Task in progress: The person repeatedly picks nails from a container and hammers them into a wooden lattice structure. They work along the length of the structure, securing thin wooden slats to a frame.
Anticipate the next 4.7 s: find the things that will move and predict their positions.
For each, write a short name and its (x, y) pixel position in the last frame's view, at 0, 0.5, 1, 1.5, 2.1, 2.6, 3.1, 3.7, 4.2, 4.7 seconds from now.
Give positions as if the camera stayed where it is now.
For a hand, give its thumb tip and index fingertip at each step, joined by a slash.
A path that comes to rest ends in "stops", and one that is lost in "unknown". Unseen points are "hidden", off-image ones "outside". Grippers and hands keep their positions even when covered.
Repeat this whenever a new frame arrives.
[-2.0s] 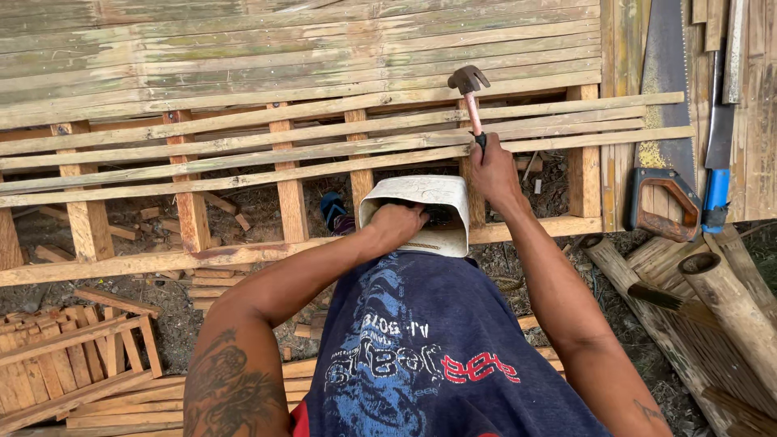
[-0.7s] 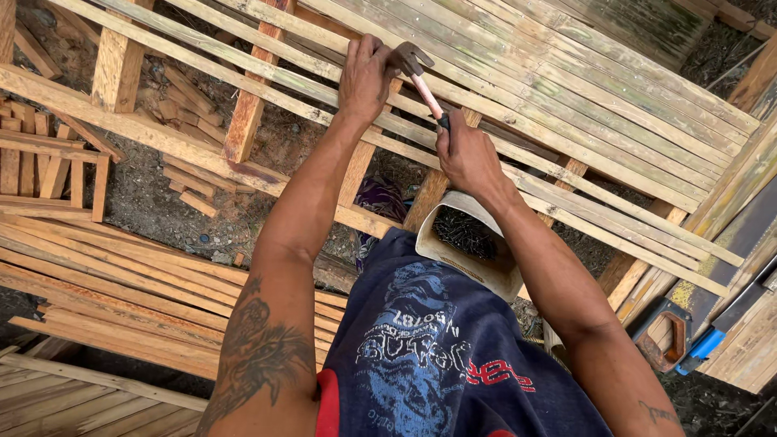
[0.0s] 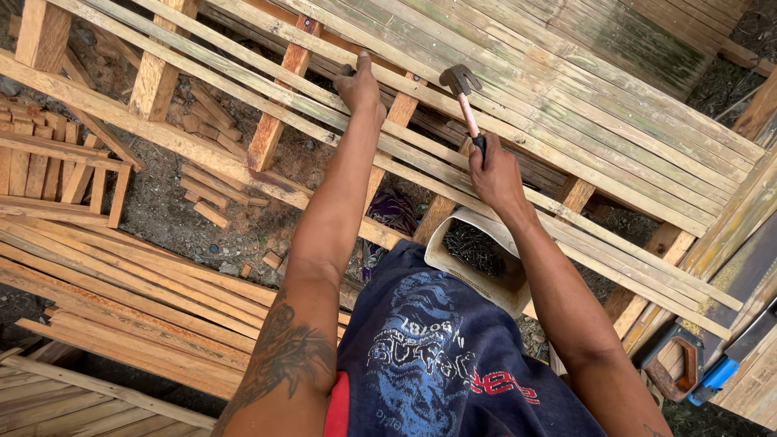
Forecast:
claw hammer with pink and black handle: (467, 112) (473, 98) (447, 90) (491, 116) (520, 115) (529, 148) (529, 144) (518, 134) (553, 162) (513, 126)
long thin bamboo slat: (395, 81) (398, 58) (391, 52) (394, 54) (411, 77) stops
left hand: (363, 54)/(350, 69) (358, 14)/(364, 37) (351, 11)/(360, 40) (352, 7)/(356, 38) (470, 175)/(474, 172) (468, 236)/(464, 234) (488, 199)/(494, 192) (480, 108)/(485, 101) (467, 103)/(482, 79) (466, 100)/(479, 71)
right hand: (473, 146)/(479, 149) (477, 136)/(482, 139) (462, 125)/(469, 129) (471, 111)/(474, 108) (514, 154)/(522, 157) (527, 181)/(532, 188) (528, 177)/(531, 187) (531, 173)/(536, 176) (542, 163)/(541, 161) (528, 166)/(532, 165)

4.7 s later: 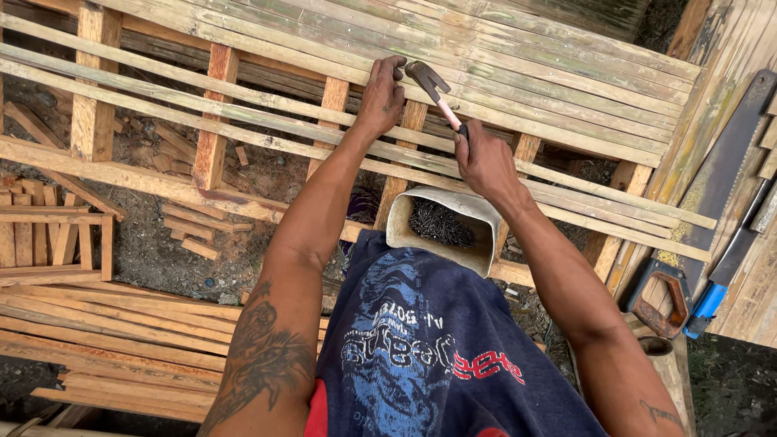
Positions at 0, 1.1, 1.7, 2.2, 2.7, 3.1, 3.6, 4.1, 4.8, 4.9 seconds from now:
claw hammer with pink and black handle: (443, 107) (436, 145) (300, 118) (286, 90) (281, 76) (263, 64) (264, 41) (297, 80) (281, 51) (289, 61)
left hand: (399, 90)/(405, 60) (412, 226)/(426, 222) (340, 220)/(338, 220) (328, 206)/(330, 198) (236, 50)/(231, 42) (245, 55)/(238, 48) (224, 58)/(227, 38) (226, 59)/(228, 44) (264, 110)/(269, 106) (296, 178)/(302, 177)
right hand: (465, 143)/(470, 142) (447, 177)/(456, 182) (319, 147)/(334, 147) (303, 123)/(320, 128) (297, 111)/(312, 116) (281, 93)/(290, 91) (279, 80)/(288, 76) (279, 82)/(280, 70) (297, 86)/(311, 87) (300, 89)/(314, 91)

